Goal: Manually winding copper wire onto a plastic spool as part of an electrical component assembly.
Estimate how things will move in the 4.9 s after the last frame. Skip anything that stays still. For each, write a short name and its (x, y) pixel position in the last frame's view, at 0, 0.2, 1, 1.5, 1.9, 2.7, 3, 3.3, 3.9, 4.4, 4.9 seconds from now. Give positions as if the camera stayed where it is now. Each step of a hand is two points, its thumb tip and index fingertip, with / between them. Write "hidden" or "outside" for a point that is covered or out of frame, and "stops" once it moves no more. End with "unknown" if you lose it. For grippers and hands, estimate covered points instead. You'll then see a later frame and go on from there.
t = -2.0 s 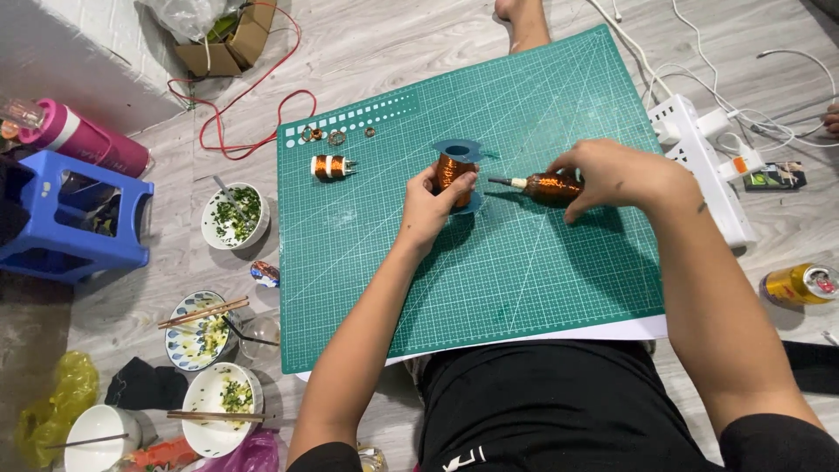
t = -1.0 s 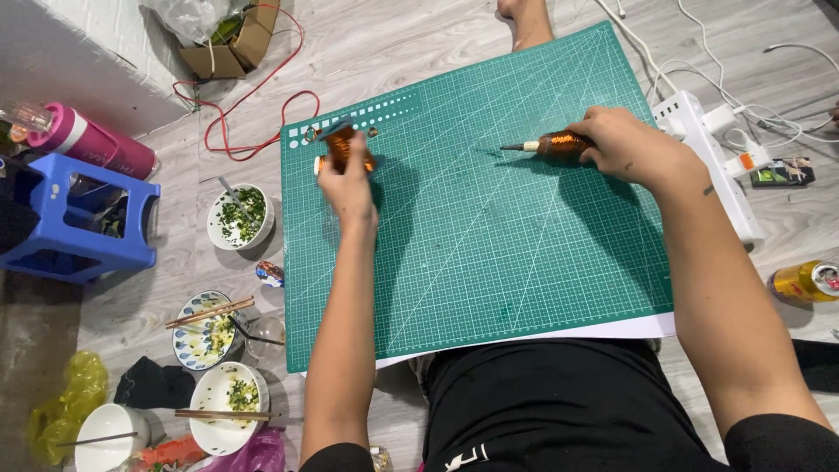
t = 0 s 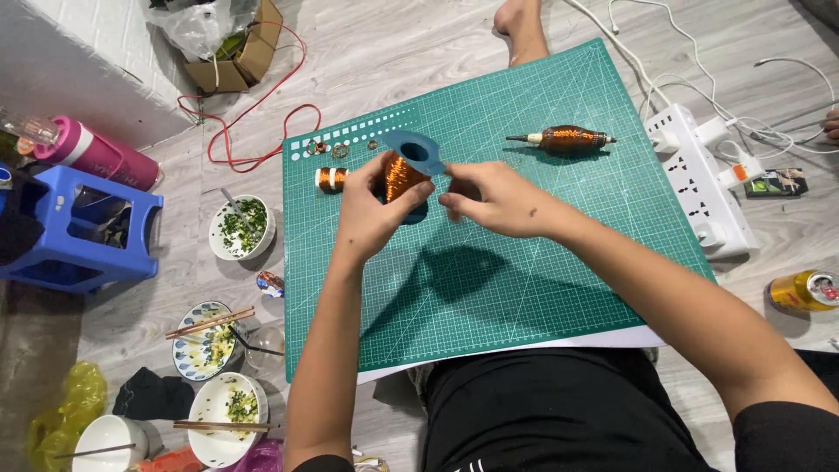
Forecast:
blue plastic spool of copper wire: (408, 174) (417, 182) (444, 196) (468, 213) (408, 189) (420, 209) (427, 196) (444, 225) (432, 188) (452, 203) (446, 191)
left hand: (435, 189)/(418, 157) (443, 192)/(424, 167) (461, 208)/(439, 171) (447, 199)/(461, 180) (374, 181)/(394, 176) (401, 190)/(414, 186) (410, 180)/(412, 181) (432, 202)/(437, 199) (434, 188)/(412, 178) (468, 215)/(456, 163) (433, 182)/(428, 158)
right hand: (446, 198)/(428, 179) (455, 201)/(452, 212) (486, 194)/(468, 191) (487, 167)/(487, 174) (469, 218)/(454, 219) (470, 202)/(460, 208) (462, 227)/(451, 225) (473, 193)/(469, 199) (469, 216)/(464, 217) (477, 184)/(478, 180) (473, 184)/(470, 185)

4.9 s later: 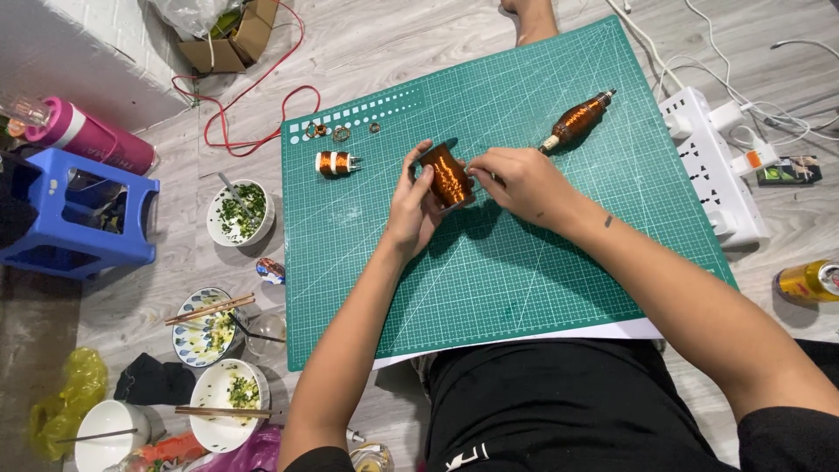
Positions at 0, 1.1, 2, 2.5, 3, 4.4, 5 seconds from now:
blue plastic spool of copper wire: (447, 176) (430, 185) (424, 191) (421, 193) (419, 192) (413, 184) (404, 180)
left hand: (434, 167)/(428, 141) (443, 191)/(427, 160) (436, 201)/(429, 154) (436, 202)/(426, 154) (434, 201)/(422, 154) (425, 190)/(409, 150) (417, 181)/(397, 149)
right hand: (476, 168)/(472, 169) (496, 159)/(481, 171) (477, 184)/(469, 182) (477, 188)/(460, 185) (483, 187)/(484, 188) (483, 195)/(472, 196) (500, 200)/(502, 213)

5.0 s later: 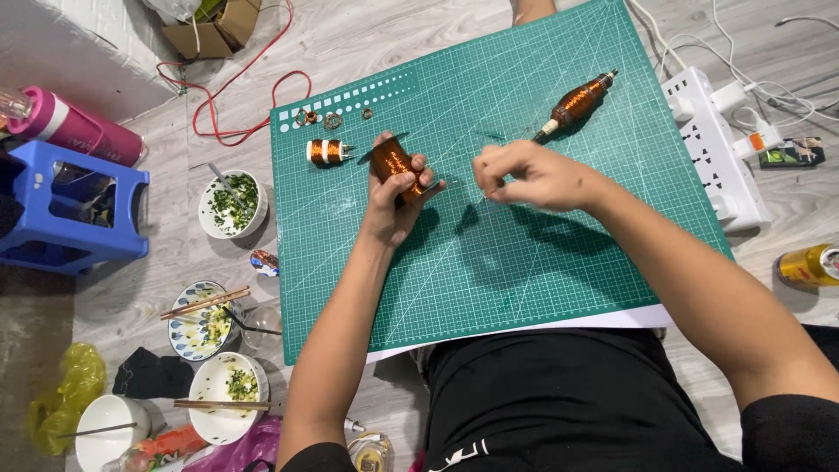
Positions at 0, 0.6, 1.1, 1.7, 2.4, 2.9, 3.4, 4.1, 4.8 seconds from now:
blue plastic spool of copper wire: (397, 170) (404, 176) (408, 176) (421, 186) (423, 184) (424, 182) (417, 178) (428, 183) (407, 178)
left hand: (410, 172)/(389, 138) (425, 178)/(397, 140) (427, 181)/(400, 142) (444, 203)/(414, 150) (442, 201)/(423, 148) (446, 200)/(424, 148) (442, 196)/(418, 146) (450, 200)/(428, 150) (427, 197)/(409, 143)
right hand: (496, 190)/(499, 203) (522, 130)/(487, 137) (509, 136)/(480, 115) (507, 106)/(495, 131) (510, 138)/(533, 127) (527, 118)/(507, 114) (522, 134)/(533, 124) (534, 96)/(514, 90) (551, 165)/(537, 144)

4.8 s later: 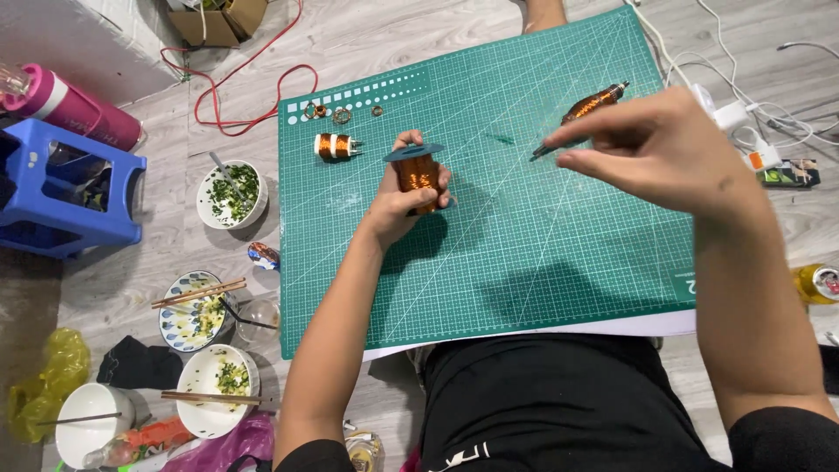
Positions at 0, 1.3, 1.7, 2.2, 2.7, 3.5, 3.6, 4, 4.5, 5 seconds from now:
blue plastic spool of copper wire: (417, 176) (439, 226) (449, 190) (450, 192) (457, 203) (471, 215) (479, 222) (445, 178) (471, 210) (457, 184)
left hand: (436, 195)/(421, 140) (431, 258)/(460, 193) (472, 213)/(454, 155) (464, 175)/(460, 154) (479, 201)/(473, 157) (472, 208)/(478, 181) (474, 208)/(487, 184) (416, 160)/(439, 153) (465, 196)/(464, 182) (448, 169)/(442, 159)
right hand: (566, 169)/(553, 148) (612, 285)/(555, 181) (484, 229)/(492, 215) (493, 187)/(488, 183) (493, 186)/(487, 178) (493, 185)/(489, 179) (496, 186)/(487, 179) (492, 191)/(482, 207) (500, 178)/(492, 188) (492, 207)/(494, 218)

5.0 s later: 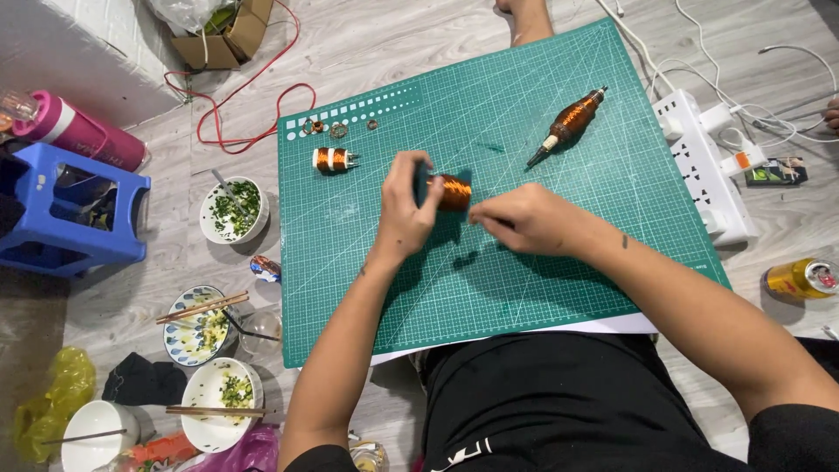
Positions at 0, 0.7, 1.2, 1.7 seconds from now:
blue plastic spool of copper wire: (450, 193) (430, 173) (463, 195) (461, 192)
left hand: (441, 178)/(435, 169) (418, 161)/(409, 158) (473, 213)/(472, 159) (480, 215)/(468, 191)
right hand: (483, 214)/(486, 224) (478, 218)/(485, 231) (490, 199)/(502, 205) (497, 192)/(510, 196)

